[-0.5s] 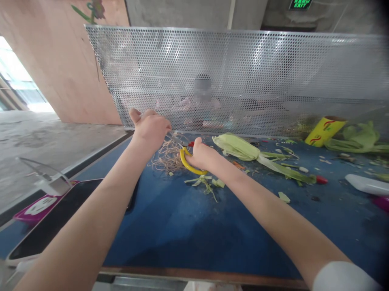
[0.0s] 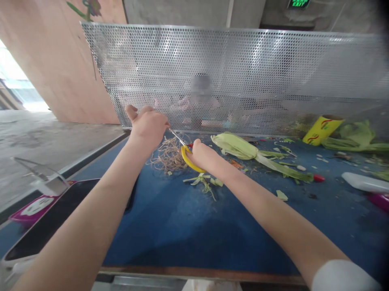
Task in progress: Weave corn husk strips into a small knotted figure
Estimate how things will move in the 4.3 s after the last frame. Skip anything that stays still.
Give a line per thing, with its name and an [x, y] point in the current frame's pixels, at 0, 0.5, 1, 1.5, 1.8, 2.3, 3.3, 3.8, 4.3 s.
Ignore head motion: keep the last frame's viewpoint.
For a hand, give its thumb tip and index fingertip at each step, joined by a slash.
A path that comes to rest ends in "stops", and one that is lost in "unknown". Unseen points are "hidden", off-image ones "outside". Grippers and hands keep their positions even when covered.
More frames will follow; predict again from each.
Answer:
red and yellow scissors: [187, 154] [212, 152] [251, 186] [255, 180] stops
tangle of brown twine: hidden [179, 157] [181, 149] [177, 148] stops
pale green corn husk strip: [218, 182] [218, 182] [218, 182] [217, 175] [220, 176] [222, 191] [219, 187] [222, 204] [227, 207]
right hand: [179, 150]/[194, 149] [207, 152]/[217, 152] [245, 185]/[247, 183] [221, 178]/[217, 172] [222, 177]/[220, 174] [222, 175]/[218, 179] [223, 189]/[214, 189] [221, 186]/[221, 186] [223, 185]/[221, 187]

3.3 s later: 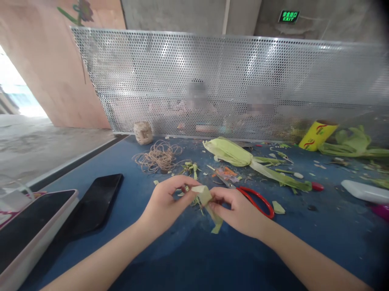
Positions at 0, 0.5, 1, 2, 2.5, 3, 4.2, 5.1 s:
pale green corn husk strip: [207, 202] [209, 223] [214, 228] [216, 232] [210, 233] [215, 232] [210, 233] [206, 229]
left hand: [195, 189]/[200, 188] [206, 203]/[205, 211] [208, 202]/[208, 215] [208, 203]/[206, 217] [207, 208]/[204, 216] [206, 206]/[207, 213] [206, 219]/[199, 221] [202, 211]/[200, 216]
right hand: [211, 205]/[201, 204] [208, 202]/[209, 201] [210, 200]/[208, 202] [212, 205]/[208, 210] [207, 208]/[203, 206] [212, 203]/[207, 207] [204, 213]/[210, 224] [207, 209]/[210, 218]

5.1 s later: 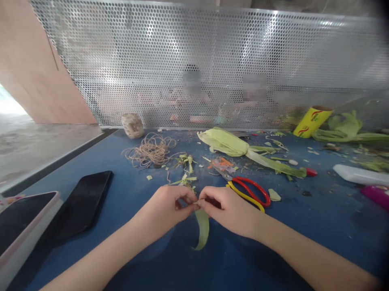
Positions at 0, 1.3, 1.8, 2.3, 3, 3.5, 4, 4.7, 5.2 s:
pale green corn husk strip: [202, 223] [200, 225] [202, 224] [200, 221] [199, 217] [203, 217] [200, 214] [204, 190] [203, 197]
left hand: [197, 206]/[195, 211] [202, 207]/[198, 207] [202, 210]/[197, 206] [203, 211]/[197, 203] [201, 206]/[200, 199] [200, 207]/[201, 198] [194, 208]/[199, 196] [205, 211]/[232, 210] unknown
right hand: [202, 204]/[206, 212] [201, 212]/[207, 212] [200, 208]/[206, 212] [200, 203]/[206, 215] [200, 207]/[204, 211] [201, 206]/[205, 213] [199, 209]/[202, 208] [207, 190]/[211, 197] [206, 193]/[208, 199]

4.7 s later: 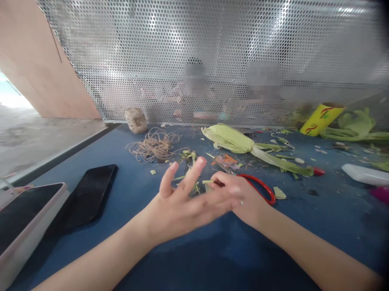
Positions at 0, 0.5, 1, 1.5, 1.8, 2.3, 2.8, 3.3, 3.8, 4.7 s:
pale green corn husk strip: [208, 186] [207, 192] [249, 240] [219, 201] [209, 200] [211, 201] [206, 200] [206, 197] [204, 190] [204, 191]
right hand: [212, 186]/[216, 193] [210, 188]/[213, 194] [238, 214]/[232, 234] [217, 187]/[217, 195] [210, 192]/[212, 199] [208, 195]/[216, 198] [207, 193]/[211, 203] [206, 191]/[209, 199] [207, 188]/[207, 198] [207, 195]/[209, 202]

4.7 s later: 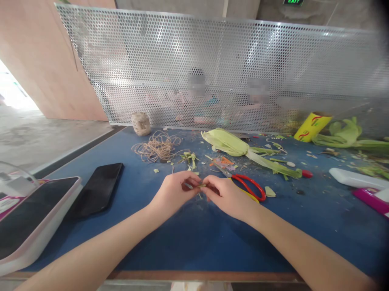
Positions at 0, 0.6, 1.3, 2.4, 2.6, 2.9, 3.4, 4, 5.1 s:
pale green corn husk strip: [202, 186] [203, 185] [201, 185] [209, 170] [210, 170] [211, 169] [210, 173] [206, 175] [202, 183]
knotted corn husk figure: [190, 171] [190, 171] [190, 171] [198, 177] [199, 178] [202, 175] [198, 175] [198, 179] [199, 185]
left hand: [200, 190]/[201, 186] [198, 189]/[207, 186] [198, 187]/[204, 183] [189, 174]/[196, 173] [189, 178]/[191, 177] [186, 176]/[197, 162] [195, 186]/[190, 146] [198, 183]/[183, 145] [200, 188]/[192, 151]
right hand: [204, 189]/[206, 195] [205, 189]/[202, 190] [203, 186]/[202, 188] [211, 171]/[211, 172] [212, 172]/[211, 174] [214, 171]/[212, 172] [211, 174]/[209, 175] [210, 176]/[209, 177] [204, 185]/[205, 185]

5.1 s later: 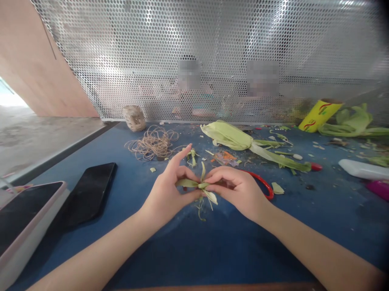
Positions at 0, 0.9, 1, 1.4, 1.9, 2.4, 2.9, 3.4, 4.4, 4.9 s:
pale green corn husk strip: [204, 186] [205, 187] [205, 188] [208, 185] [206, 184] [205, 183] [202, 181] [204, 183] [174, 154] [160, 148]
knotted corn husk figure: [201, 188] [204, 190] [204, 190] [203, 187] [203, 188] [204, 188] [202, 186] [202, 188] [180, 165] [166, 159]
left hand: [202, 191]/[191, 148] [207, 194]/[208, 188] [210, 197]/[208, 191] [209, 190]/[203, 193] [204, 186]/[203, 189] [203, 185]/[198, 187] [203, 181]/[198, 189] [205, 185]/[201, 190] [176, 157]/[171, 161] [163, 152]/[160, 158]
right hand: [207, 188]/[207, 188] [208, 189]/[207, 192] [210, 188]/[208, 193] [211, 187]/[204, 190] [209, 190]/[208, 196] [208, 190]/[209, 193] [210, 186]/[204, 180] [211, 185]/[207, 190] [200, 179]/[197, 180] [183, 175]/[186, 179]

